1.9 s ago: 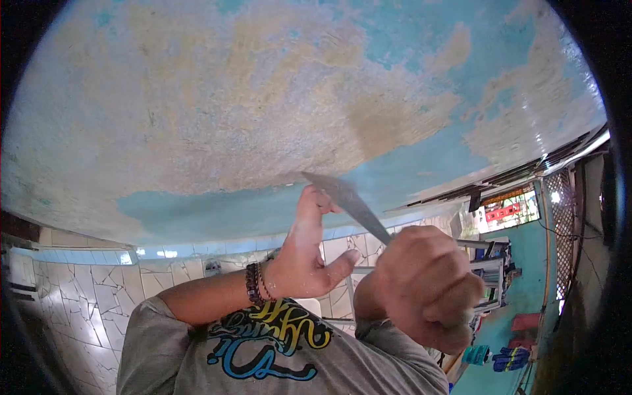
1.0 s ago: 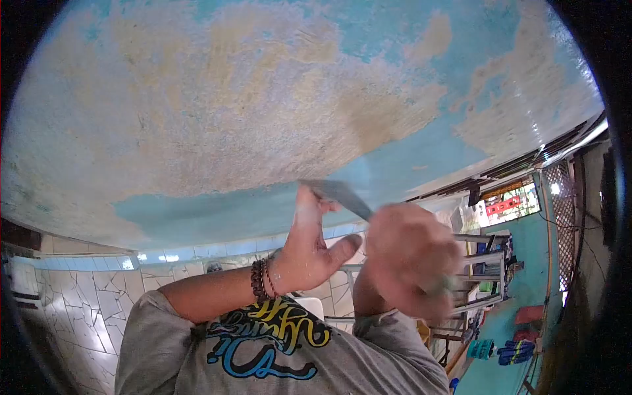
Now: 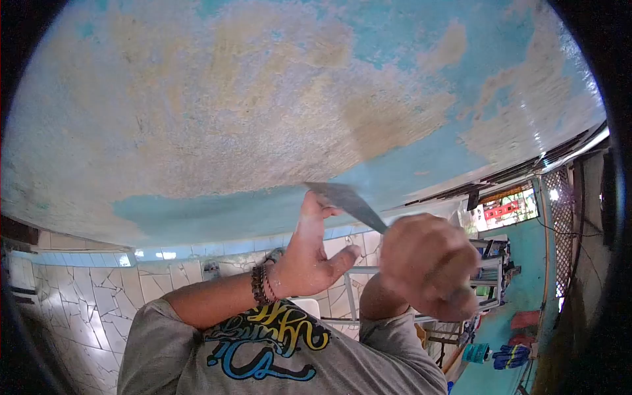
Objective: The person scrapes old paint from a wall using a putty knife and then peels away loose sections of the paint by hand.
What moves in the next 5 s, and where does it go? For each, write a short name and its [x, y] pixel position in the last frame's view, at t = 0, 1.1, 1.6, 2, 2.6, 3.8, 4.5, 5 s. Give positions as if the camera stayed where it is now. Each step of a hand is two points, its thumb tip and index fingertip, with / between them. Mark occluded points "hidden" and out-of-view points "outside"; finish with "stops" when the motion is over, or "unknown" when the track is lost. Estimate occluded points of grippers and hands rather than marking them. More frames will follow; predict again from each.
metal putty knife: [355, 206] [323, 215] [308, 230] [301, 231] [292, 219] [352, 213] [341, 210] [357, 209]
left hand: [353, 249]/[338, 200] [329, 255]/[315, 200] [331, 264]/[306, 203] [327, 267]/[303, 211] [319, 263]/[314, 202] [336, 263]/[327, 208] [336, 255]/[325, 202] [342, 249]/[330, 201]
right hand: [473, 315]/[428, 291] [412, 353]/[378, 324] [384, 358]/[342, 316] [355, 351]/[321, 311] [364, 333]/[340, 312] [453, 317]/[411, 290] [422, 289]/[392, 277] [444, 303]/[401, 284]

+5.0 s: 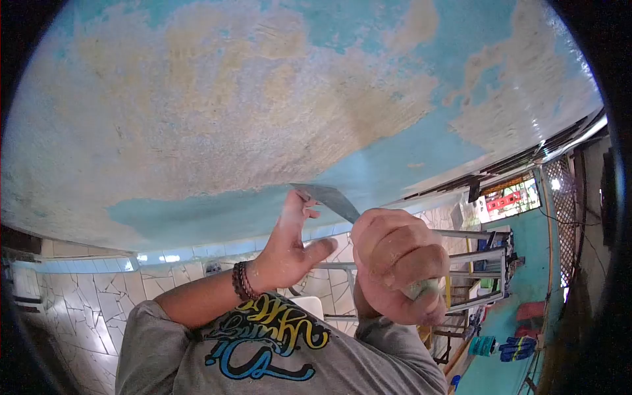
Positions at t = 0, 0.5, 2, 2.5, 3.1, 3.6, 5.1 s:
metal putty knife: [337, 202] [352, 206] [233, 234] [283, 228] [324, 216] [334, 216] [350, 225]
left hand: [333, 245]/[320, 196] [340, 257]/[332, 203] [279, 279]/[254, 212] [301, 265]/[290, 212] [312, 270]/[304, 210] [318, 265]/[314, 208] [329, 270]/[327, 213]
right hand: [433, 302]/[388, 281] [448, 294]/[411, 280] [283, 346]/[284, 324] [359, 345]/[342, 328] [374, 286]/[356, 290] [382, 305]/[373, 295] [437, 296]/[407, 291]

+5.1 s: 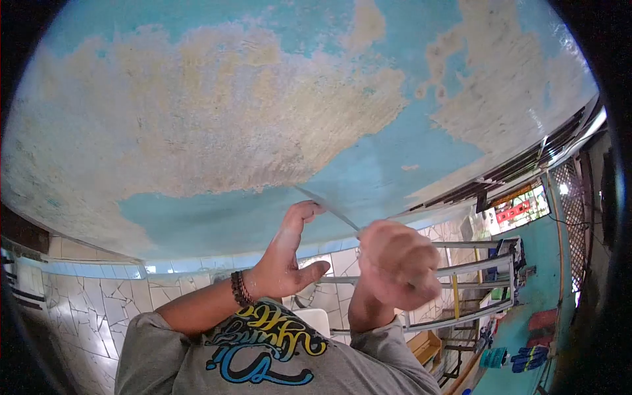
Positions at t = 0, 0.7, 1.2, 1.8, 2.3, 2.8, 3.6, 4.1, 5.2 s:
metal putty knife: [336, 212] [334, 215] [348, 232] [358, 222] [359, 222] [350, 227] [347, 223] [353, 222] [369, 227]
left hand: [324, 266]/[321, 210] [338, 249]/[306, 204] [339, 236]/[298, 197] [353, 240]/[314, 202] [348, 241]/[307, 199] [336, 241]/[297, 195] [328, 238]/[298, 191] [335, 241]/[305, 198] [349, 247]/[318, 198]
right hand: [424, 280]/[395, 279] [412, 268]/[389, 269] [415, 282]/[392, 275] [411, 256]/[404, 256] [416, 278]/[405, 269] [415, 281]/[399, 274] [396, 280]/[385, 272] [405, 283]/[396, 274] [427, 288]/[413, 282]

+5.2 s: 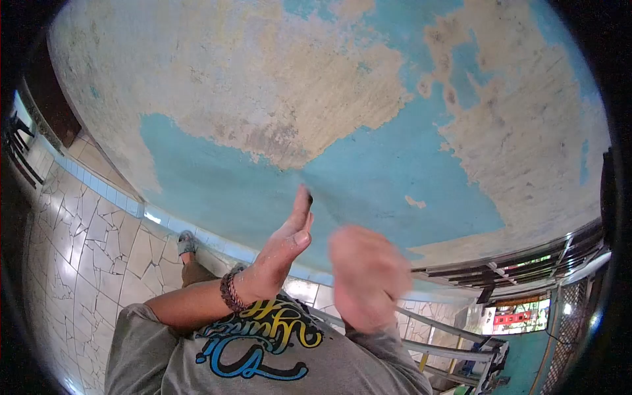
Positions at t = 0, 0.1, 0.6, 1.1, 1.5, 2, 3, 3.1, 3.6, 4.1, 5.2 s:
metal putty knife: [324, 209] [309, 209] [296, 210] [284, 210] [301, 222] [288, 214] [278, 223] [281, 221] [281, 230] [270, 234] [258, 196]
left hand: [302, 233]/[305, 187] [301, 234]/[304, 189] [283, 229]/[293, 191] [275, 221]/[289, 185] [277, 224]/[288, 189] [276, 221]/[291, 188] [266, 223]/[281, 180] [265, 224]/[281, 180] [257, 212]/[276, 176] [255, 207]/[274, 174] [231, 193]/[263, 170]
right hand: [364, 316]/[352, 305] [339, 305]/[334, 293] [333, 294]/[329, 280] [315, 294]/[314, 277] [328, 312]/[330, 296] [319, 306]/[316, 297] [316, 317]/[308, 296] [312, 306]/[307, 285] [300, 304]/[303, 283] [304, 321]/[299, 296] [280, 278]/[285, 267]

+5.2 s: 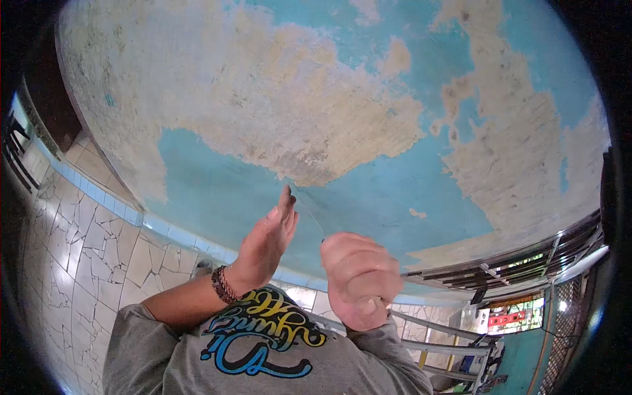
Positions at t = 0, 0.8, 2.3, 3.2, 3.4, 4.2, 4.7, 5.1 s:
metal putty knife: [310, 214] [300, 200] [281, 185] [265, 167] [261, 163] [259, 162] [268, 168] [288, 174]
left hand: [271, 209]/[292, 187] [246, 190]/[287, 187] [212, 164]/[277, 174] [222, 163]/[281, 176] [216, 162]/[276, 173] [215, 159]/[273, 174] [224, 167]/[278, 181] [230, 166]/[285, 184]
right hand: [336, 277]/[331, 270] [319, 265]/[314, 260] [302, 248]/[304, 246] [285, 245]/[294, 247] [276, 239]/[285, 242] [267, 239]/[281, 245] [286, 234]/[295, 235] [296, 229]/[300, 234]

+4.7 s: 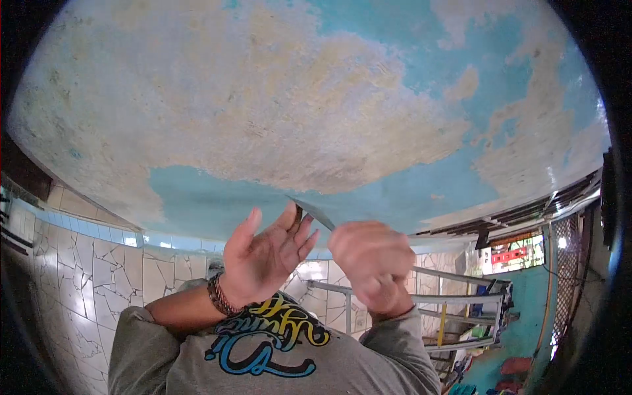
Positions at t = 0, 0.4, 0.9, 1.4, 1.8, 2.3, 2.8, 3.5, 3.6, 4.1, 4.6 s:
metal putty knife: [316, 213] [342, 218] [344, 220] [376, 224] [365, 224] [369, 230] [391, 224] [394, 214] [392, 213] [387, 213] [380, 219]
left hand: [251, 211]/[310, 204] [259, 209]/[317, 205] [269, 216]/[322, 204] [302, 220]/[347, 202] [295, 211]/[343, 197] [312, 223]/[351, 206] [319, 211]/[366, 200] [322, 209]/[369, 195] [325, 209]/[372, 195] [317, 206]/[366, 197] [326, 211]/[365, 200]
right hand: [363, 288]/[363, 279] [373, 283]/[369, 278] [373, 282]/[373, 283] [422, 304]/[408, 293] [413, 294]/[402, 287] [397, 258]/[398, 243] [415, 246]/[413, 231] [422, 252]/[423, 236] [423, 253]/[424, 236] [416, 249]/[418, 240] [406, 259]/[409, 250]

